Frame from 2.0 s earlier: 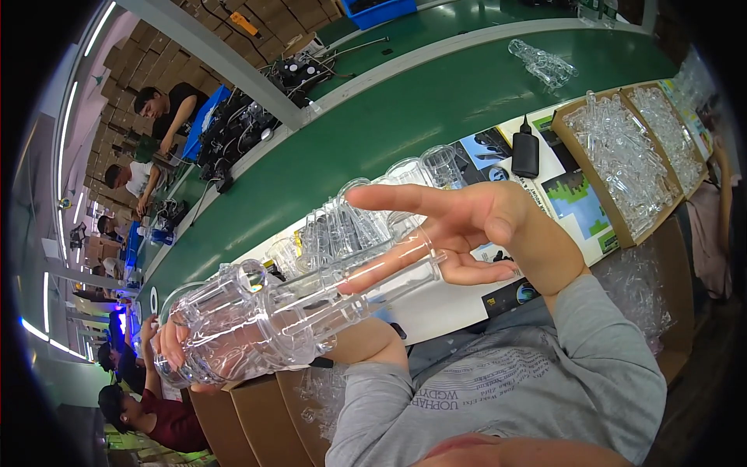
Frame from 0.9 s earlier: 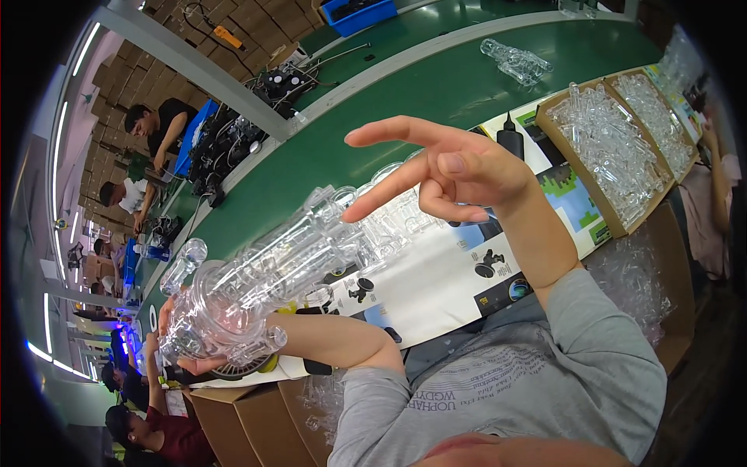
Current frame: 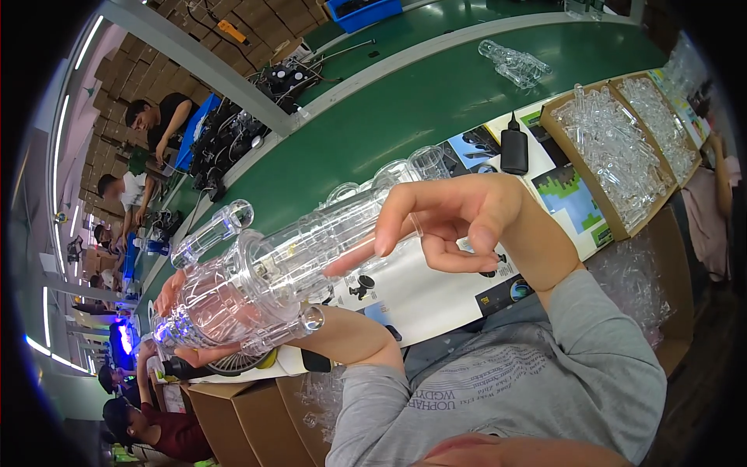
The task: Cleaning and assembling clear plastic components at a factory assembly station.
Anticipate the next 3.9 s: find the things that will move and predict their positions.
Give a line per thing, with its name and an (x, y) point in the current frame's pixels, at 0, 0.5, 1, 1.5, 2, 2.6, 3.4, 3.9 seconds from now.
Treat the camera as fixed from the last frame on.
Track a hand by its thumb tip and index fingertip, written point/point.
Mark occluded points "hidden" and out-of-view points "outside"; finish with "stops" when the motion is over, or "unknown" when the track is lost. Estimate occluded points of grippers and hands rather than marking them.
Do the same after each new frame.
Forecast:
clear plastic robot figure with legs: (268, 278) (270, 270) (263, 268) (240, 259) (283, 236) (306, 232) (266, 148) (263, 153)
left hand: (200, 357)/(164, 300) (184, 343)/(158, 293) (173, 346)/(155, 302) (173, 347)/(160, 306) (172, 313)/(170, 264) (185, 317)/(179, 256) (237, 185)/(211, 169) (238, 178)/(226, 153)
right hand: (477, 256)/(369, 248) (496, 261)/(377, 244) (483, 235)/(383, 224) (471, 152)/(382, 149) (382, 188)/(359, 119) (430, 163)/(406, 113) (371, 168)/(345, 173) (393, 128)/(371, 128)

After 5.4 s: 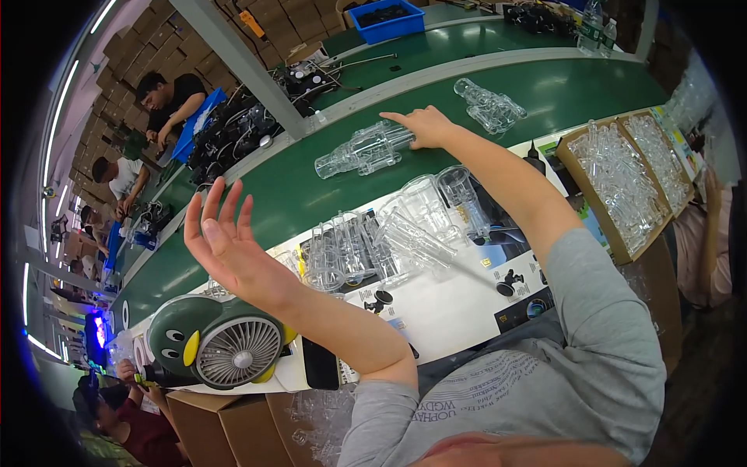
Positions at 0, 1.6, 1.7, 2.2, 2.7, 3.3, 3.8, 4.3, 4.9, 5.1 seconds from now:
clear plastic robot figure with legs: (368, 149) (350, 177) stops
clear plastic robot torso with arms: (490, 107) (472, 105) (474, 104) (466, 116) (475, 106) (519, 109) stops
clear plastic legs piece with round flange: (465, 202) (465, 202) (465, 202) (465, 202) (465, 202) (465, 159) (443, 155) (446, 122) (425, 145) (374, 158)
left hand: (203, 221)/(201, 193) (247, 191)/(233, 164) (252, 187)/(239, 162) (292, 173)/(283, 146) (294, 182)/(282, 153) (440, 170)/(416, 129) (426, 225)/(428, 164) (364, 144)/(358, 130) (447, 167)/(425, 114) (388, 147)/(372, 110)
right hand: (418, 143)/(384, 112) (488, 113)/(477, 93) (490, 111)/(480, 90) (485, 121)/(464, 99) (479, 119)/(472, 104) (475, 182)/(469, 143) (476, 162)/(458, 120) (462, 139)/(446, 105) (450, 161)/(424, 125) (460, 167)/(448, 118)

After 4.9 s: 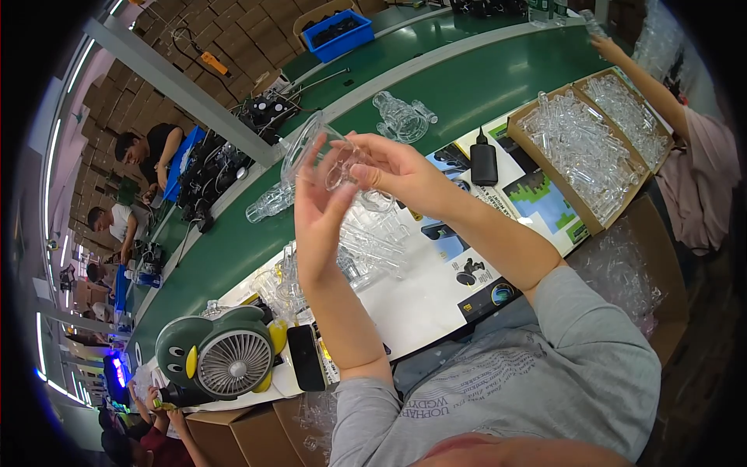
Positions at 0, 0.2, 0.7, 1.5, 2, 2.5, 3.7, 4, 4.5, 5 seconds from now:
clear plastic legs piece with round flange: (333, 163) (297, 184) (290, 199) (286, 184) (306, 187) (306, 191) (312, 199) (313, 195) (311, 195) (311, 203)
black glue bottle: (483, 162) (483, 162) (481, 164) (446, 78) (449, 125) (443, 128) (454, 114) (454, 113) (450, 113) (448, 116)
left hand: (350, 179)/(331, 135) (300, 173)/(289, 143) (288, 184)/(267, 162) (321, 178)/(288, 159) (337, 184)/(303, 157) (338, 184)/(304, 157) (341, 196)/(300, 170) (335, 201)/(300, 172) (325, 213)/(284, 174) (305, 216)/(285, 179)
right hand: (354, 173)/(336, 144) (373, 174)/(358, 131) (490, 159)/(474, 156) (442, 72)/(426, 50) (429, 137)/(418, 94) (424, 142)/(410, 104) (436, 120)/(423, 88) (436, 118)/(421, 87) (431, 118)/(417, 88) (431, 123)/(416, 90)

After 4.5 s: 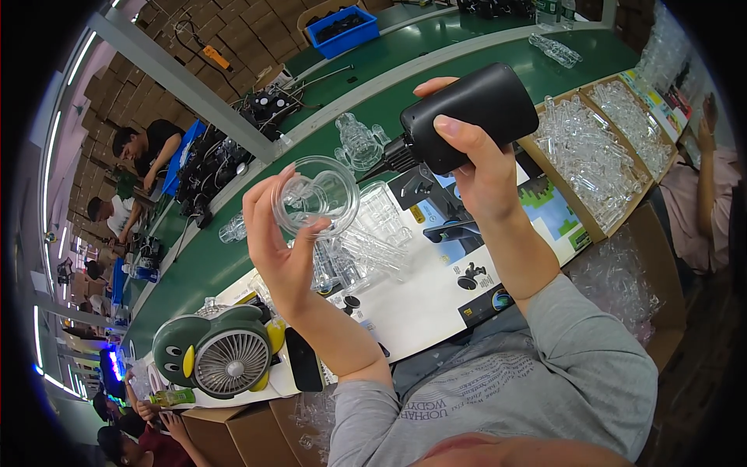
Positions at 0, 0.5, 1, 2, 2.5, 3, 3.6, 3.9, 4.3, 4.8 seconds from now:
clear plastic robot torso with arms: (361, 144) (361, 144) (361, 144) (361, 144) (361, 144) (361, 144) (361, 144) (361, 144) (361, 144) (288, 172)
clear plastic legs piece with round flange: (315, 200) (316, 208) (325, 250) (351, 264) (362, 258) (363, 252) (289, 206) (295, 193) (314, 171) (319, 140)
black glue bottle: (465, 120) (462, 123) (459, 134) (460, 139) (459, 144) (450, 154) (441, 167) (443, 166) stops
left hand: (328, 217)/(286, 176) (308, 220)/(288, 180) (305, 252)/(310, 207) (328, 260)/(343, 227) (346, 256)/(354, 224) (350, 244)/(354, 218) (270, 202)/(251, 188) (274, 190)/(253, 182) (261, 187)/(233, 180) (182, 250)/(178, 247)
right hand: (444, 123)/(429, 90) (444, 129)/(429, 93) (441, 147)/(420, 106) (440, 155)/(419, 109) (441, 164)/(414, 117) (432, 175)/(404, 125) (451, 165)/(427, 158) (400, 186)/(372, 149) (298, 188)/(300, 182) (299, 147)/(304, 143)

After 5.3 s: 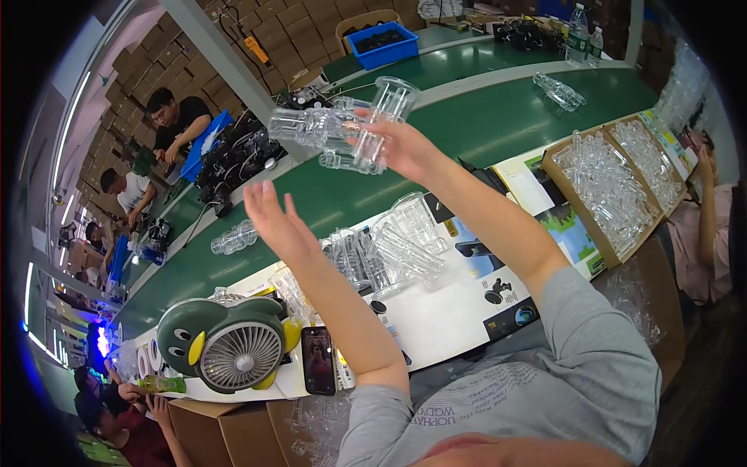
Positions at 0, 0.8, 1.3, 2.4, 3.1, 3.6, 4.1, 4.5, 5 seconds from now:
clear plastic robot torso with arms: (327, 131) (295, 216) (297, 260) (301, 269) (303, 267) (322, 265) (330, 285) (334, 273) (367, 133)
clear plastic legs piece with round flange: (383, 123) (440, 170) (489, 225) (509, 216) (469, 226) (477, 216) (499, 206) (489, 205) (420, 134)
left hand: (265, 185)/(248, 184) (218, 234)/(235, 203) (204, 293)/(195, 224) (203, 313)/(192, 229) (207, 323)/(186, 245) (212, 333)/(191, 253) (246, 395)/(181, 308) (244, 372)/(189, 285) (184, 339)/(169, 317)
right hand: (369, 126)/(356, 114) (428, 195)/(410, 154) (403, 269)/(382, 268) (398, 283)/(375, 286) (402, 294)/(376, 241) (406, 280)/(386, 228) (400, 254)/(385, 229) (402, 253)/(391, 225) (421, 146)/(417, 125)

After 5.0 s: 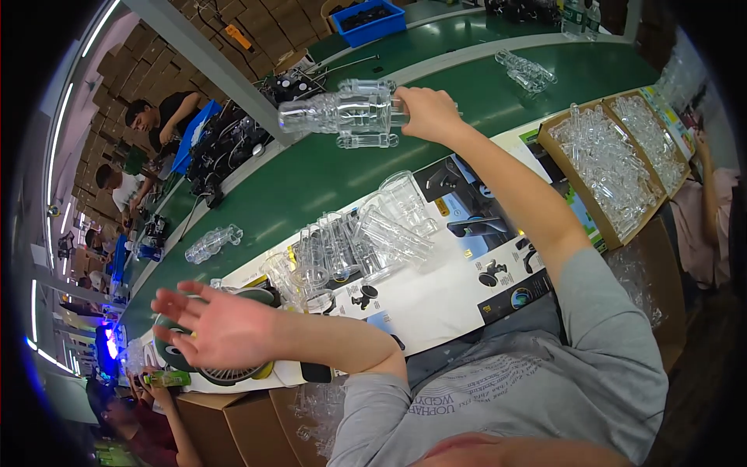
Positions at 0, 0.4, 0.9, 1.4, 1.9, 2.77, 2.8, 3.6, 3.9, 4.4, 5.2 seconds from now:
clear plastic robot torso with arms: (344, 114) (341, 155) (335, 153) (347, 146) stops
clear plastic legs piece with round flange: (400, 112) (386, 133) (370, 135) (398, 135) stops
black glue bottle: (478, 160) (478, 160) (478, 160) (478, 160) (478, 160) (454, 126) (459, 110) (505, 128) (505, 134) (503, 135) (509, 130)
clear plastic legs piece with round flange: (394, 235) (394, 235) (394, 235) (374, 223) (370, 177) (315, 179) (319, 174) (331, 190) (328, 197) (334, 202) (333, 208)
left hand: (172, 344)/(157, 324) (180, 357)/(167, 343) (179, 348)/(170, 335) (199, 272)/(188, 246) (399, 189)/(331, 124) (346, 196)/(277, 144) (355, 196)/(287, 141) (365, 195)/(323, 145) (363, 196)/(316, 148) (372, 201)/(323, 152) (366, 207)/(319, 151)
right hand: (406, 124)/(400, 101) (395, 151)/(384, 133) (383, 142)/(368, 119) (393, 252)/(348, 224) (398, 226)/(384, 117) (460, 143)/(456, 112) (451, 133)/(461, 88) (480, 130)/(467, 91) (488, 130)/(468, 95) (493, 131)/(466, 96) (497, 125)/(472, 92)

